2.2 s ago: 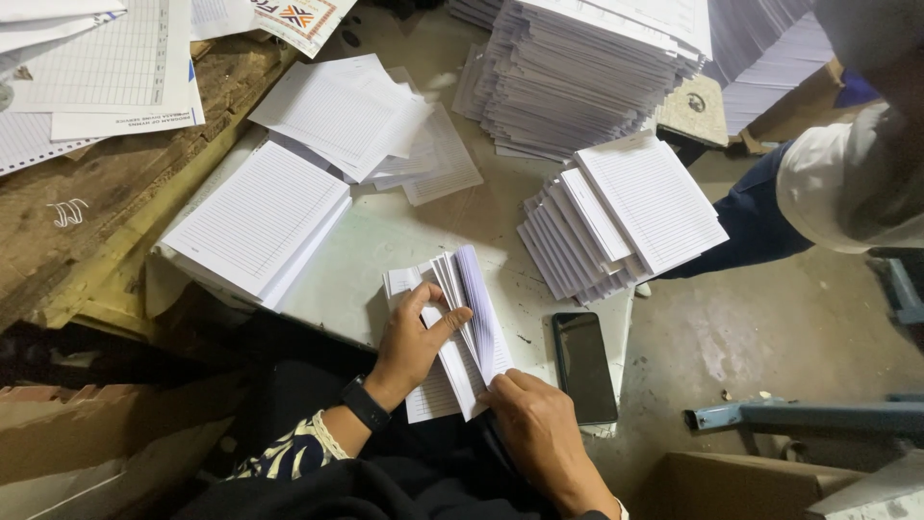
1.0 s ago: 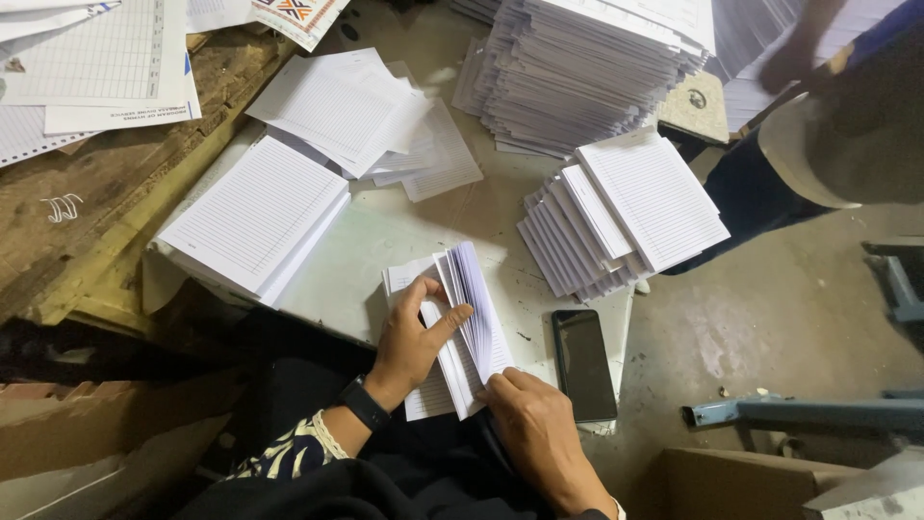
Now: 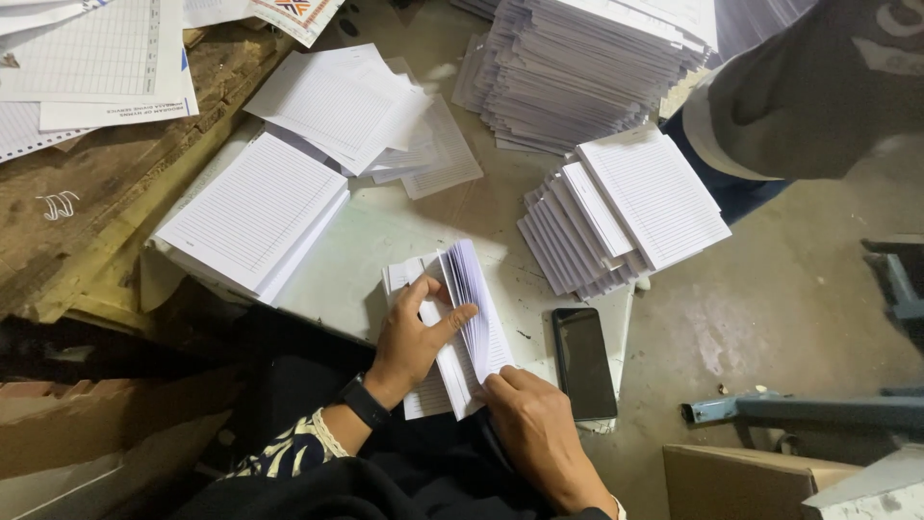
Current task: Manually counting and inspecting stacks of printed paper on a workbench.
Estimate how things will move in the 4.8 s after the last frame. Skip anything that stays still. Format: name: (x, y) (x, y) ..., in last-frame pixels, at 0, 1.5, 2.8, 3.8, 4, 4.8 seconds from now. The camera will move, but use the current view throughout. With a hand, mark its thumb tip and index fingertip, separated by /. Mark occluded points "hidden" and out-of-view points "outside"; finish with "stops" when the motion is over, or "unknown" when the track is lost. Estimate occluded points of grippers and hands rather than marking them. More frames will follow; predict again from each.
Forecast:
left hand: (474, 310)/(449, 303) (474, 310)/(451, 303) (460, 305)/(445, 306) (477, 312)/(453, 308) (475, 312)/(453, 307) (444, 307)/(429, 276)

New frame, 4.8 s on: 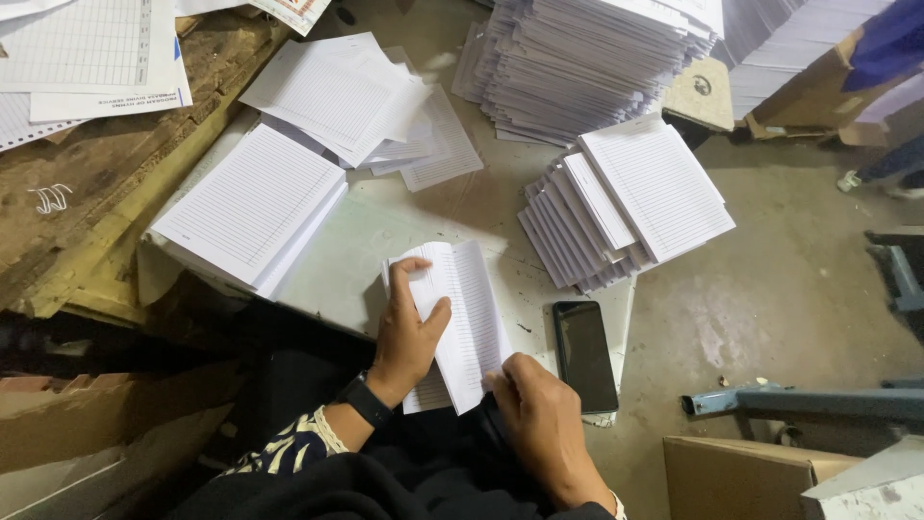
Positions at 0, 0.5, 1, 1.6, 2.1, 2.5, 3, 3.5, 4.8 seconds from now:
left hand: (443, 300)/(427, 270) (477, 307)/(453, 299) (471, 305)/(450, 296) (446, 300)/(436, 299) (461, 299)/(455, 294) (474, 305)/(450, 298) stops
right hand: (493, 379)/(517, 393) (485, 387)/(504, 404) (488, 386)/(501, 400) (493, 374)/(523, 393) (489, 387)/(498, 401) (485, 386)/(498, 402) (487, 385)/(504, 406) (488, 387)/(497, 403) (487, 386)/(493, 400)

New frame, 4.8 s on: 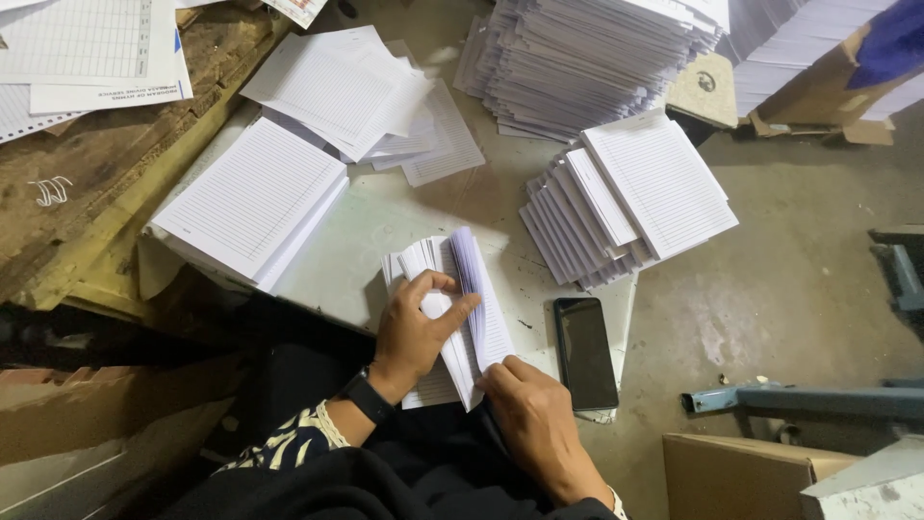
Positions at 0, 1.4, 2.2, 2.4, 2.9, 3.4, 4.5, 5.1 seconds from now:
left hand: (475, 300)/(455, 293) (477, 304)/(453, 296) (440, 300)/(424, 285) (440, 298)/(454, 288) (468, 301)/(449, 296) (453, 297)/(443, 302) (467, 301)/(448, 291) (441, 299)/(430, 300)
right hand: (487, 382)/(494, 396) (484, 380)/(502, 399) (497, 369)/(515, 382) (488, 380)/(504, 401) (485, 384)/(489, 394) (493, 373)/(507, 390) (486, 383)/(486, 393) (496, 370)/(519, 381)

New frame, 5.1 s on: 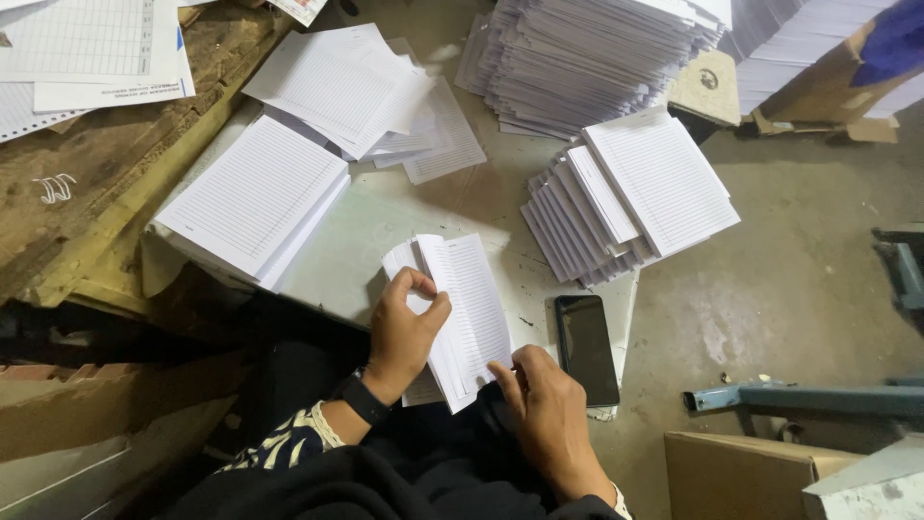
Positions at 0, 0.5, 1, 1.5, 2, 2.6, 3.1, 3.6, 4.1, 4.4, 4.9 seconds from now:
left hand: (441, 296)/(431, 297) (465, 295)/(448, 279) (463, 296)/(445, 282) (452, 288)/(442, 293) (441, 291)/(448, 275) (467, 298)/(446, 283) (451, 291)/(445, 297) (443, 294)/(449, 276) (467, 296)/(448, 280) (463, 295)/(447, 283) (448, 295)/(436, 292)
right hand: (496, 366)/(519, 378) (487, 381)/(486, 393) (489, 379)/(484, 393) (483, 377)/(494, 394) (485, 377)/(493, 393) (485, 381)/(482, 391) (485, 378)/(491, 392) (478, 383)/(484, 392) (484, 381)/(483, 391) (485, 381)/(485, 391) (503, 368)/(512, 382)

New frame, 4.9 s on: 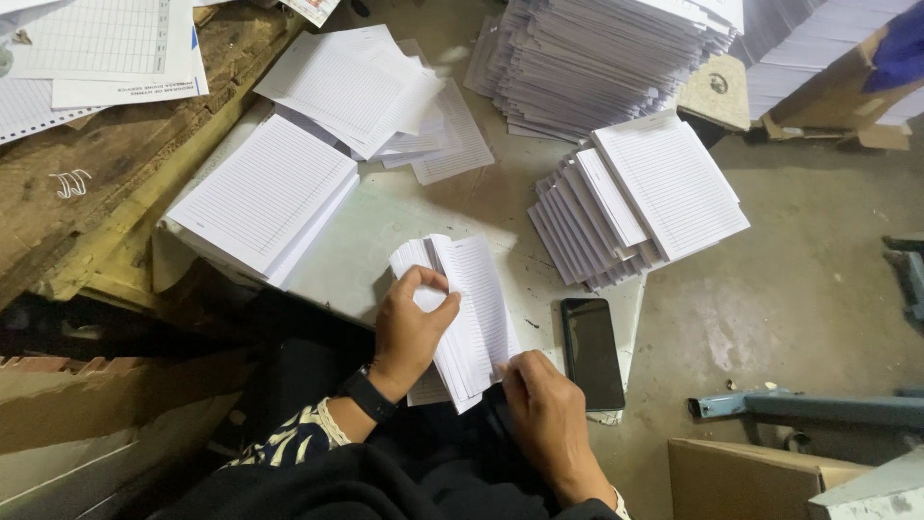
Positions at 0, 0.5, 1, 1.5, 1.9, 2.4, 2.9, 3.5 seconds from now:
left hand: (455, 296)/(444, 293) (477, 300)/(455, 276) (470, 298)/(453, 277) (468, 298)/(454, 277) (458, 304)/(444, 273) (451, 301)/(455, 276) (448, 300)/(457, 280) (449, 301)/(461, 283)
right hand: (509, 370)/(518, 384) (495, 383)/(491, 393) (495, 383)/(493, 393) (494, 381)/(495, 393) (495, 385)/(490, 391) (513, 370)/(527, 380) (511, 365)/(528, 370) (513, 355)/(526, 378)

